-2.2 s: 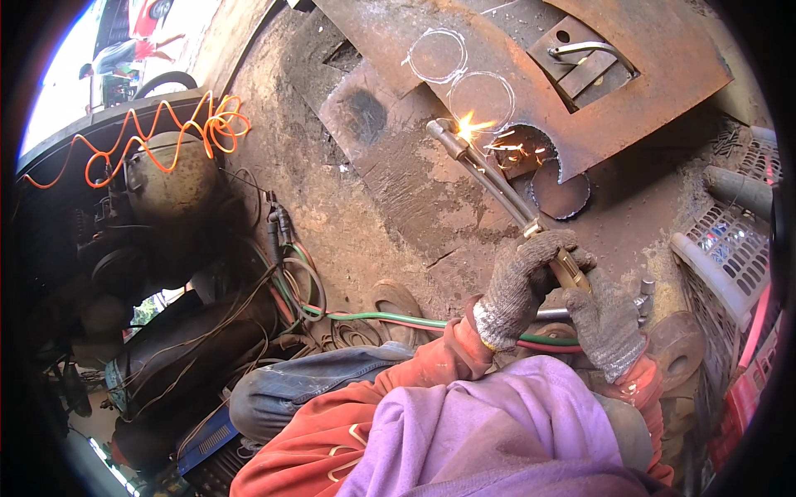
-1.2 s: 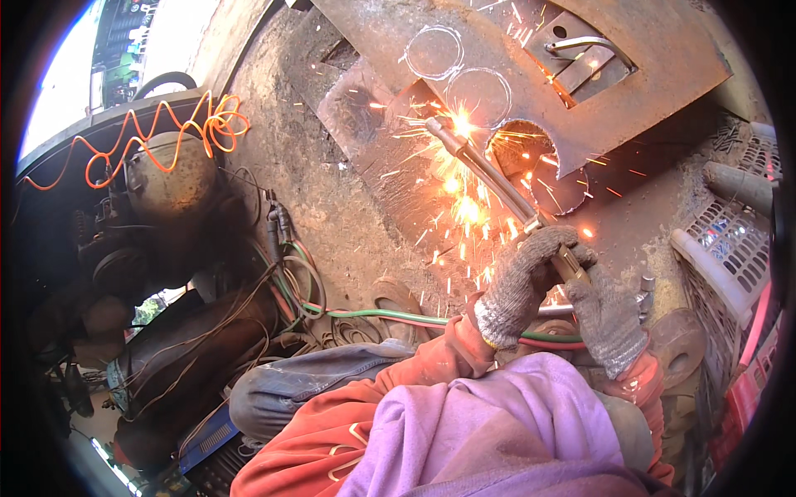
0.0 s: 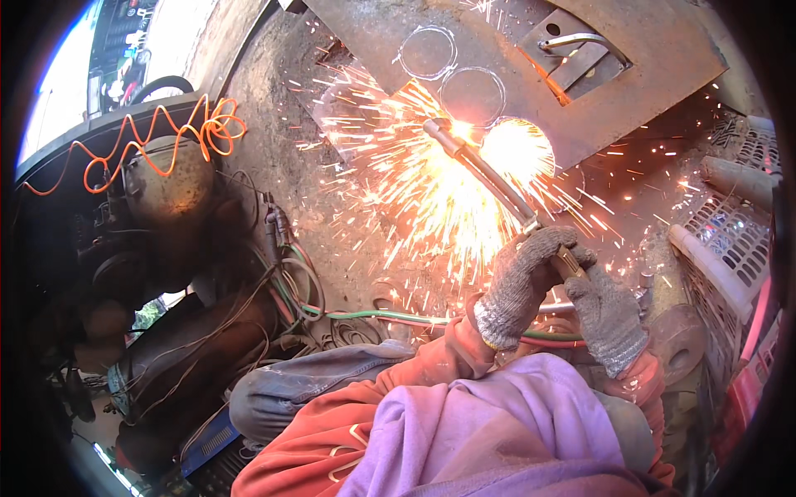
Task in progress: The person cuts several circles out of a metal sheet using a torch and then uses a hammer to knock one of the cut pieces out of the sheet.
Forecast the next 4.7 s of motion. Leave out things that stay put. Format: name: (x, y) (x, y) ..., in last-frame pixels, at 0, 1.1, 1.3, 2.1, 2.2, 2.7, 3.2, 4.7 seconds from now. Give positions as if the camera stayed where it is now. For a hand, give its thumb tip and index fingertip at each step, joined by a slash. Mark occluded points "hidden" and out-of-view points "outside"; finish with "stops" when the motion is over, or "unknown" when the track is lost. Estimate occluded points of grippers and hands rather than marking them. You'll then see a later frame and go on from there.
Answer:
gas cutting torch: (515, 207) (520, 211) (519, 211) (523, 213) (524, 213) (526, 213) (527, 216) (532, 217)
left hand: (544, 238)/(575, 233) (549, 240)/(577, 239) (553, 240)/(574, 241) (557, 242)/(575, 242) (557, 244)/(576, 243) (561, 244)/(578, 243) (555, 250)/(578, 243) (562, 250)/(582, 245)
right hand: (569, 286)/(579, 263) (572, 291)/(579, 273) (570, 294)/(578, 273) (574, 296)/(579, 283) (574, 295)/(579, 280) (576, 294)/(580, 278) (576, 296)/(579, 286) (579, 297)/(582, 290)

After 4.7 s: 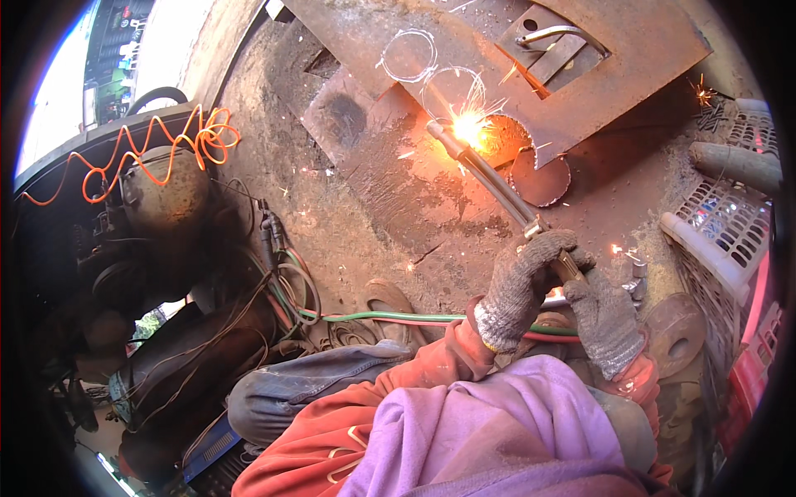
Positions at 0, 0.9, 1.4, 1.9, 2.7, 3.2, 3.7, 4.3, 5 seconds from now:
gas cutting torch: (517, 211) (519, 212) (521, 212) (521, 213) (528, 213) (524, 211) (534, 213) (725, 219) (558, 198)
left hand: (547, 242)/(568, 237) (544, 241)/(573, 237) (547, 245)/(576, 240) (545, 243)/(575, 239) (550, 244)/(579, 238) (549, 243)/(576, 238) (567, 244)/(583, 239) (677, 341)/(697, 300) (545, 236)/(561, 236)
right hand: (568, 289)/(572, 282) (569, 292)/(574, 277) (570, 288)/(576, 271) (571, 288)/(575, 269) (574, 288)/(579, 268) (570, 289)/(575, 268) (582, 290)/(581, 264) (739, 350)/(698, 286) (592, 285)/(556, 257)

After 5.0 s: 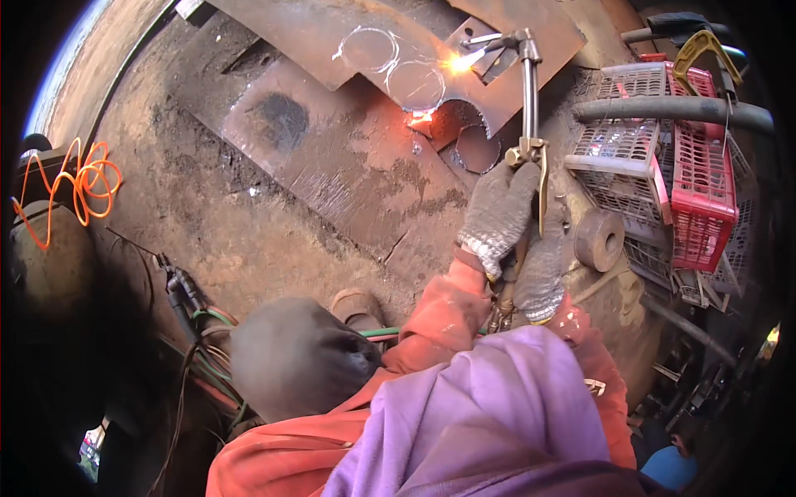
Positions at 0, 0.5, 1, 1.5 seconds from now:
gas cutting torch: (529, 152) (561, 168) (609, 180) (637, 274)
left hand: (545, 171)/(541, 176) (564, 185)/(562, 177) (589, 176)/(588, 214) (601, 245)/(603, 253)
right hand: (566, 205)/(527, 200) (582, 221)/(545, 195) (639, 287)/(602, 274) (640, 296)/(602, 306)

